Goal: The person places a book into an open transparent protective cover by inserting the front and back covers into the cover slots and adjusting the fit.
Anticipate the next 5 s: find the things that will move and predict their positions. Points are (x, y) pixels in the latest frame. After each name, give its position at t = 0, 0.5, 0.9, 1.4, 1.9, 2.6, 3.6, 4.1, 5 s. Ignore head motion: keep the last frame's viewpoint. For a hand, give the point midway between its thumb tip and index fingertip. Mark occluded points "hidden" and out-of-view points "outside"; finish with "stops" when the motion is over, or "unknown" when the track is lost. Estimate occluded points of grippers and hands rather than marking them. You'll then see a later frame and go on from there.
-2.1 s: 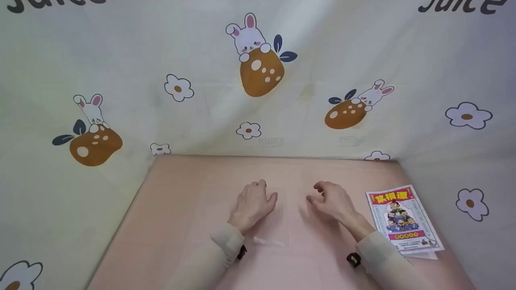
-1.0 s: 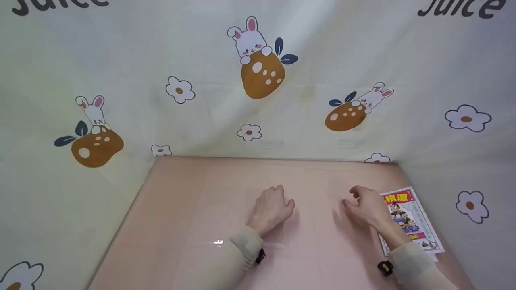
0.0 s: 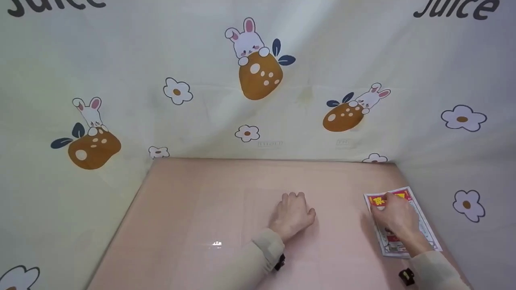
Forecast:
paperback book with cartoon cover: (401, 223) (399, 225) (397, 225) (395, 225) (390, 225) (386, 225) (374, 223) (371, 216) (365, 210)
left hand: (304, 210) (321, 211) (338, 215) (342, 217) (345, 220) (357, 236) (367, 224) (355, 218) (350, 213)
right hand: (377, 205) (391, 212) (397, 221) (397, 222) (395, 224) (397, 227) (386, 224) (382, 220) (376, 206)

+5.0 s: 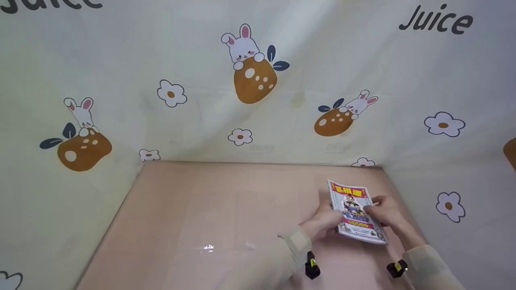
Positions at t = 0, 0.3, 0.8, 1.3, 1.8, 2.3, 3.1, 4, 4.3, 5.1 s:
paperback book with cartoon cover: (356, 211) (349, 212) (337, 209) (324, 204) (309, 204) (296, 203) (272, 204) (256, 214) (255, 217) (256, 220)
left hand: (341, 215) (335, 216) (320, 215) (304, 211) (290, 210) (275, 210) (251, 210) (235, 220) (235, 221) (240, 224)
right hand: (365, 208) (359, 206) (347, 204) (336, 199) (323, 199) (309, 197) (286, 198) (270, 206) (269, 210) (269, 213)

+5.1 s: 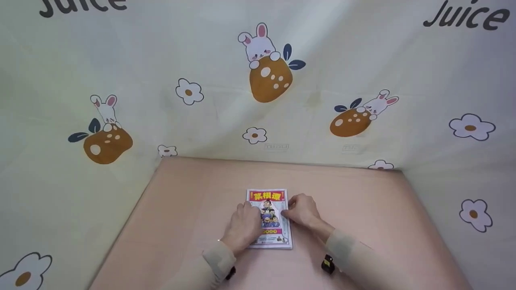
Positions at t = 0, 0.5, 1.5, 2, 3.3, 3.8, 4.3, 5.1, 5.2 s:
left hand: (252, 221) (257, 222) (272, 218) (265, 213) (222, 208) stops
right hand: (282, 212) (281, 214) (273, 204) (266, 196) (245, 195) (236, 200) (235, 204) (230, 208) (229, 208)

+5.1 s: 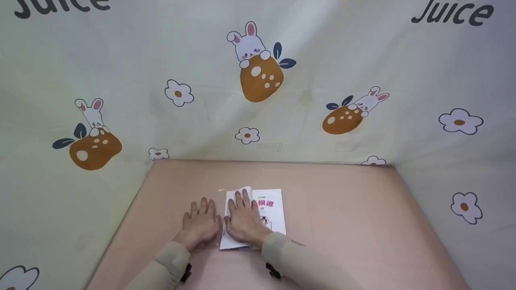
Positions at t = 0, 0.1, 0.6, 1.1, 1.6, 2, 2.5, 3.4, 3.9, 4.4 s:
paperback book with cartoon cover: (255, 218) (255, 219) (255, 218) (254, 218) (251, 218) (250, 218) (250, 219) (243, 219) stops
left hand: (212, 210) (212, 210) (213, 213) (213, 215) (213, 215) (213, 214) (214, 214) (215, 211) (220, 208) (231, 206)
right hand: (225, 210) (224, 210) (224, 209) (221, 209) (226, 210) (229, 212) (225, 216) (221, 231) (222, 227) (238, 218)

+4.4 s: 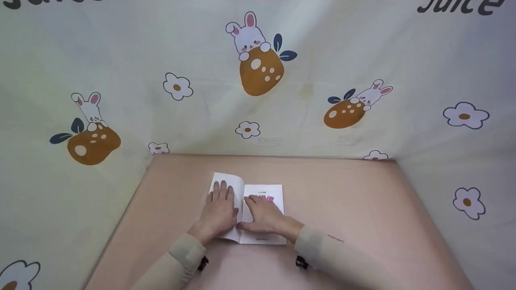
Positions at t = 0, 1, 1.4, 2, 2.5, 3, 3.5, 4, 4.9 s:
left hand: (231, 201) (263, 218) (263, 217) (263, 217) (266, 212) (264, 202) (256, 199) (251, 195) (229, 195)
right hand: (239, 212) (273, 195) (271, 192) (270, 185) (272, 180) (267, 172) (260, 187) (255, 192) (257, 202)

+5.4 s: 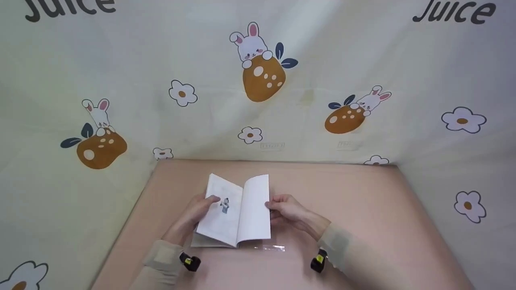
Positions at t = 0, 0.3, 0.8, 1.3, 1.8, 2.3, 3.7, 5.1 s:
paperback book with cartoon cover: (235, 213) (234, 214) (233, 215) (233, 215) (230, 215) (230, 215) (225, 216) (225, 216)
left hand: (217, 201) (205, 206) (197, 211) (211, 208) (247, 197) (250, 197) (247, 206) (250, 211)

